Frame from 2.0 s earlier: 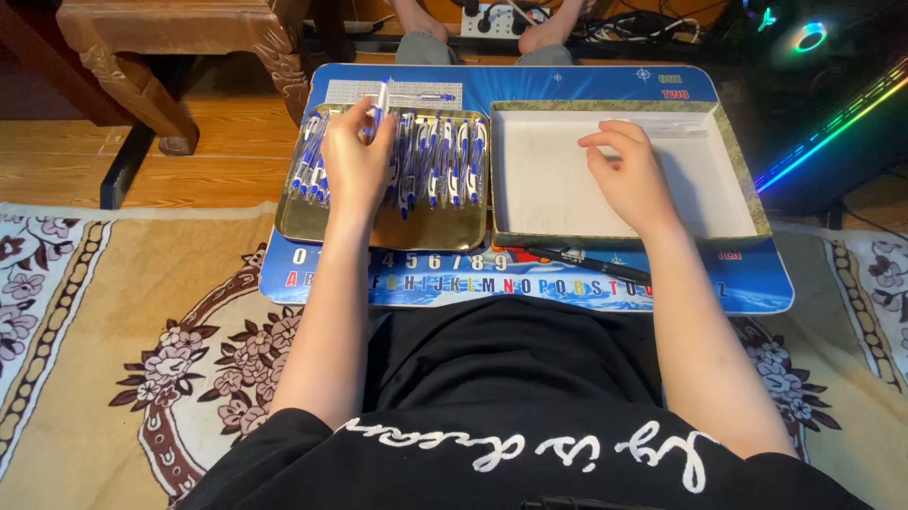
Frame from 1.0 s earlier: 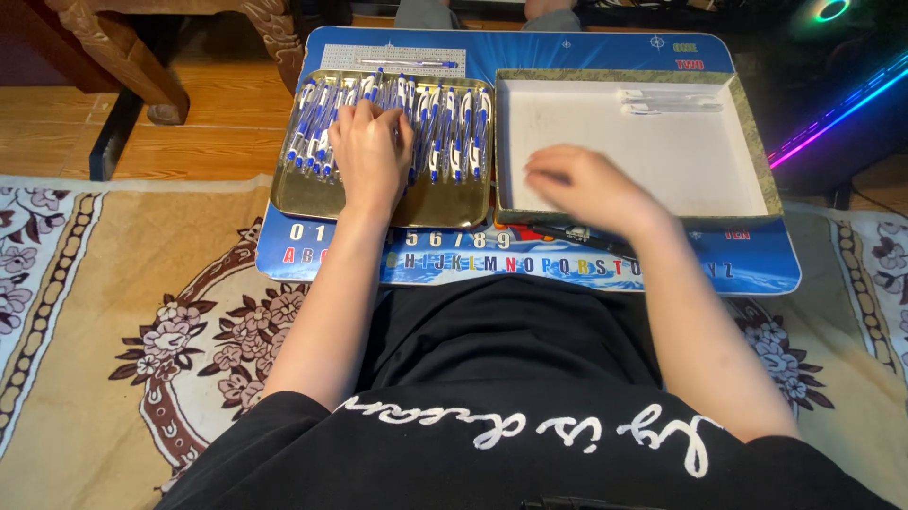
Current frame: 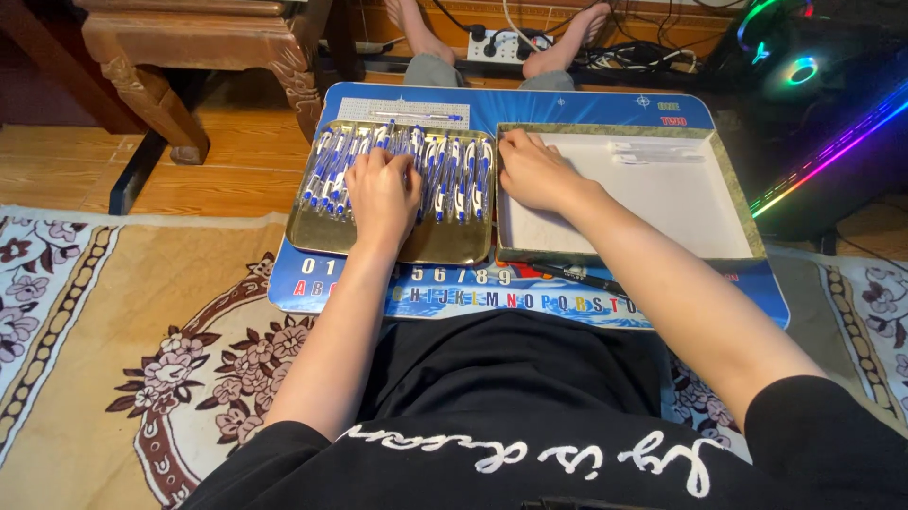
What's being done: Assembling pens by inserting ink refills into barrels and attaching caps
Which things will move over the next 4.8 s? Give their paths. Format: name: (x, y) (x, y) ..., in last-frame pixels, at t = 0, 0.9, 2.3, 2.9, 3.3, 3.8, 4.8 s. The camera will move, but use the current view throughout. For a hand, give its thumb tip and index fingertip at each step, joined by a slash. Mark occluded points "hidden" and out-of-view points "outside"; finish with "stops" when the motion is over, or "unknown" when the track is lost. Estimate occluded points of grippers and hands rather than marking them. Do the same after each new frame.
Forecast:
clear pen barrel with white clip: hidden hidden (403, 109) (515, 159) (517, 162) (511, 161) (505, 156)
blue ink refill: hidden hidden (693, 214) (587, 152) (567, 156) (565, 180) (558, 176)
small blue pen plunger cap: hidden hidden (407, 75) (511, 97) (481, 110) stops
left hand: (411, 171)/(410, 166) (414, 176)/(409, 153) (407, 133)/(401, 105) (513, 140)/(525, 135) (502, 144)/(515, 145) (501, 145)/(511, 146) (505, 146)/(502, 132)
right hand: (500, 177)/(499, 151) (595, 238)/(617, 255) (673, 228)/(672, 224) (594, 148)/(597, 148) (573, 161)/(573, 159) (552, 173)/(535, 167) (552, 168)/(535, 169)

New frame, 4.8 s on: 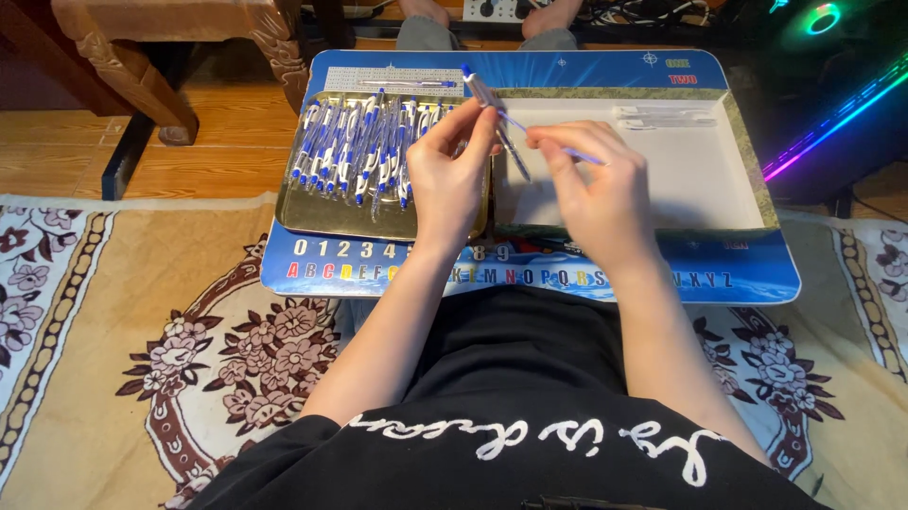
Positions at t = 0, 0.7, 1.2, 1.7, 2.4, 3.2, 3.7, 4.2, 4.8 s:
clear pen barrel with white clip: (497, 123) (522, 136) (527, 144) (537, 150) (407, 120) (440, 125) (487, 123) (574, 69) (651, 82)
blue ink refill: (553, 143) (591, 119) (612, 125) (647, 114) (549, 158) (525, 187) (571, 112) (645, 47) (675, 92)
small blue pen plunger cap: (467, 72) (522, 92) (530, 97) (568, 129) (516, 190) (517, 211) (517, 225) stops
left hand: (495, 112)/(493, 96) (540, 132)/(524, 108) (555, 141)/(538, 124) (553, 164)/(536, 153) (402, 104)/(417, 92) (432, 107)/(455, 105) (454, 111)/(456, 104) (515, 150)/(526, 140) (511, 148)/(529, 146)
right hand: (546, 135)/(528, 137) (598, 107)/(567, 110) (595, 114)/(562, 109) (582, 115)/(573, 117) (531, 190)/(530, 191) (518, 224)/(518, 227) (526, 151)/(514, 136) (568, 62)/(569, 67) (656, 101)/(654, 84)

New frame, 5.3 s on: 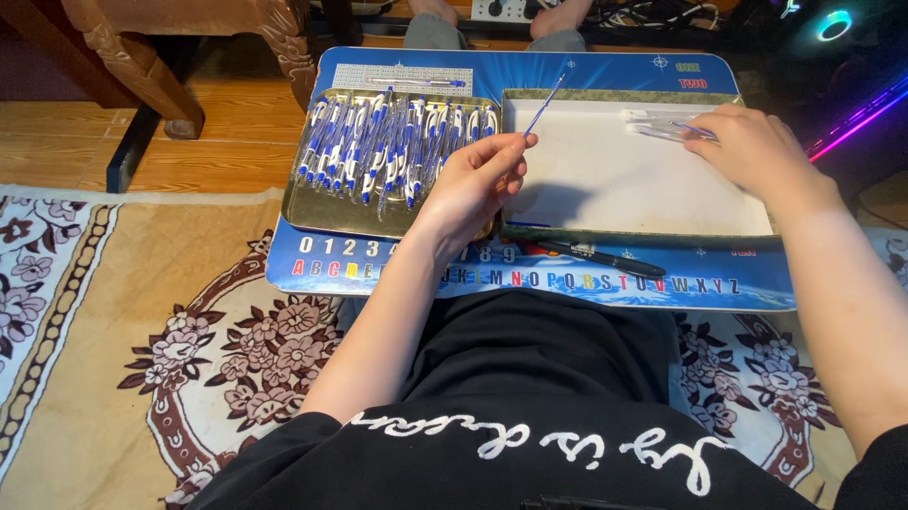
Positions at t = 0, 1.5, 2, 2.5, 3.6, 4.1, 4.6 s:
blue ink refill: (692, 129) (686, 128) (631, 66) (580, 38) (538, 72) (592, 77) (682, 153)
blue ink refill: (545, 105) (546, 102) (539, 112) (528, 118) (546, 128) (526, 114) hidden
left hand: (523, 145)/(538, 144) (522, 144)/(537, 141) (524, 143)/(532, 146) (517, 148)/(525, 157) (530, 155)/(537, 166) (520, 146)/(524, 159) (561, 238)/(570, 218)
right hand: (689, 145)/(690, 134) (696, 138)/(691, 126) (578, 91)/(551, 89) (533, 73)/(527, 67) (515, 100)/(514, 103) (538, 105)/(520, 94) (655, 184)/(655, 186)

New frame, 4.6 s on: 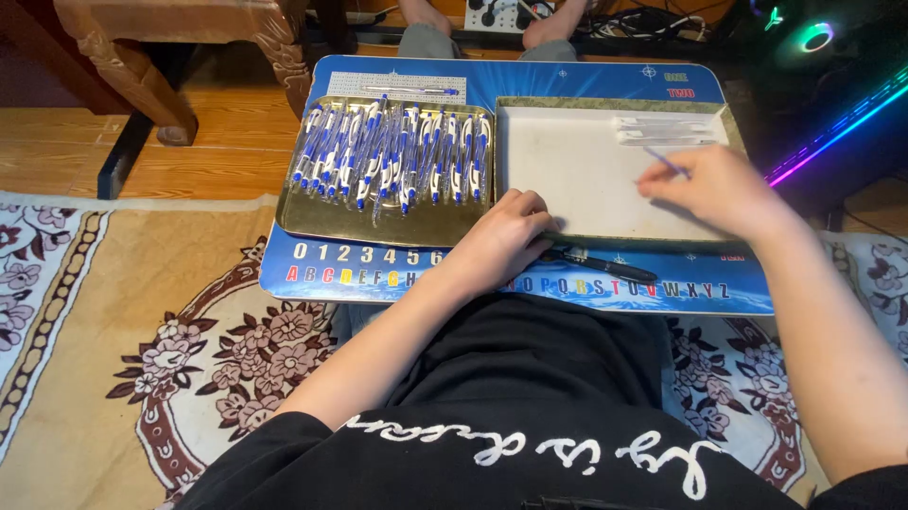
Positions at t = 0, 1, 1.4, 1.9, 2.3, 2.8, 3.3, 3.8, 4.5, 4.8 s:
blue ink refill: (667, 162) (700, 202) (695, 207) (706, 177) (705, 173) (700, 172) (674, 116) (631, 89) (604, 131) (582, 147)
clear pen barrel with white clip: hidden hidden hidden hidden hidden hidden (440, 93) (535, 135) (521, 146) (509, 138)
left hand: (551, 244)/(560, 224) (550, 225)/(551, 222) (534, 208)/(540, 211) (425, 188)/(421, 175) (391, 168)/(381, 147) (370, 174)/(378, 149) (426, 118)/(417, 77) (492, 132)/(493, 98) (500, 123)/(507, 121) (495, 125)/(502, 119)
right hand: (642, 192)/(642, 194) (682, 218)/(703, 249) (678, 221)/(722, 249) (684, 184)/(699, 220) (683, 180)/(696, 214) (678, 179)/(687, 210) (656, 116)/(635, 131) (611, 104)/(614, 160) (566, 116)/(539, 116) (542, 130)/(523, 134)

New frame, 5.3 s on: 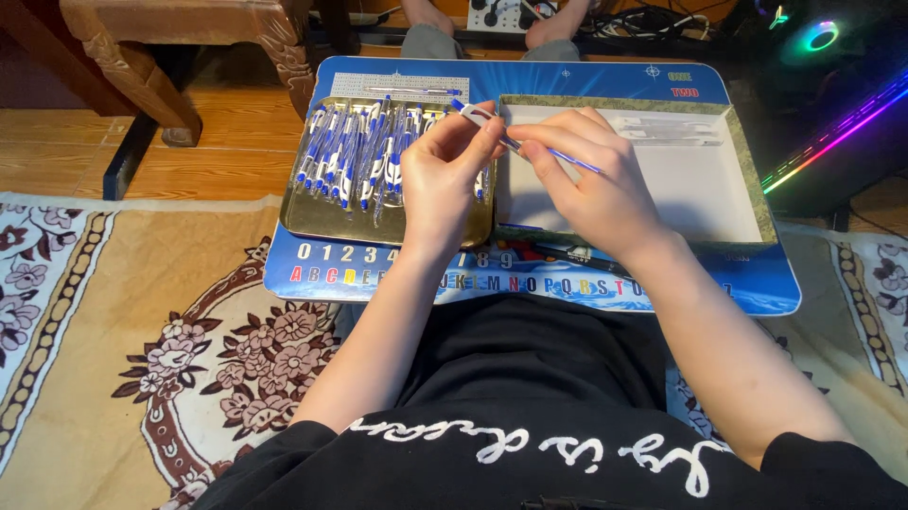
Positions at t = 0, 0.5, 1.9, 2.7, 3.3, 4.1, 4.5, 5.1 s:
blue ink refill: (565, 156) (584, 114) (620, 120) (533, 194) (557, 164) (666, 66) (775, 44) (737, 119)
clear pen barrel with white clip: (497, 130) (515, 146) (574, 254) (559, 279) (541, 209) (590, 82) (683, 69) (684, 113)
small blue pen plunger cap: (457, 103) (497, 103) (554, 146) hidden hidden (523, 222) stops
left hand: (499, 124)/(493, 107) (527, 143)/(521, 126) (563, 259)/(574, 266) (569, 279)/(567, 290) (542, 183)/(552, 167) (518, 167)/(531, 155) (514, 169)/(520, 162) (511, 165)/(518, 163)
right hand: (528, 134)/(510, 134) (570, 107)/(540, 110) (572, 154)/(573, 135) (524, 228)/(524, 222) (530, 177)/(534, 208) (591, 79)/(574, 77) (710, 32)/(708, 46) (693, 139)/(708, 131)

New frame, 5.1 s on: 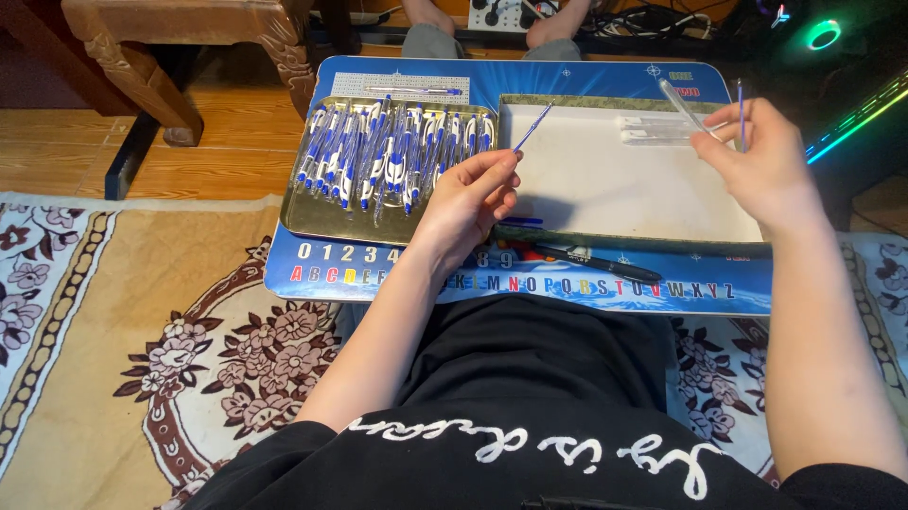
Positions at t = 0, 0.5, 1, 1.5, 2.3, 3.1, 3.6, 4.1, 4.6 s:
blue ink refill: (741, 116) (754, 116) (703, 156) (688, 159) (664, 159) (664, 133) (655, 88) (573, 78) (525, 100)
clear pen barrel with white clip: (687, 111) (740, 125) (689, 164) (666, 181) (656, 175) (655, 147) (663, 146) (676, 145) (676, 145)
right hand: (696, 137)/(711, 128) (716, 136)/(733, 161) (688, 180)/(679, 170) (670, 187)/(675, 182) (656, 171)/(661, 171) (662, 143)/(667, 137) (625, 106)/(598, 107) (532, 105)/(536, 108) (512, 135)/(508, 133)

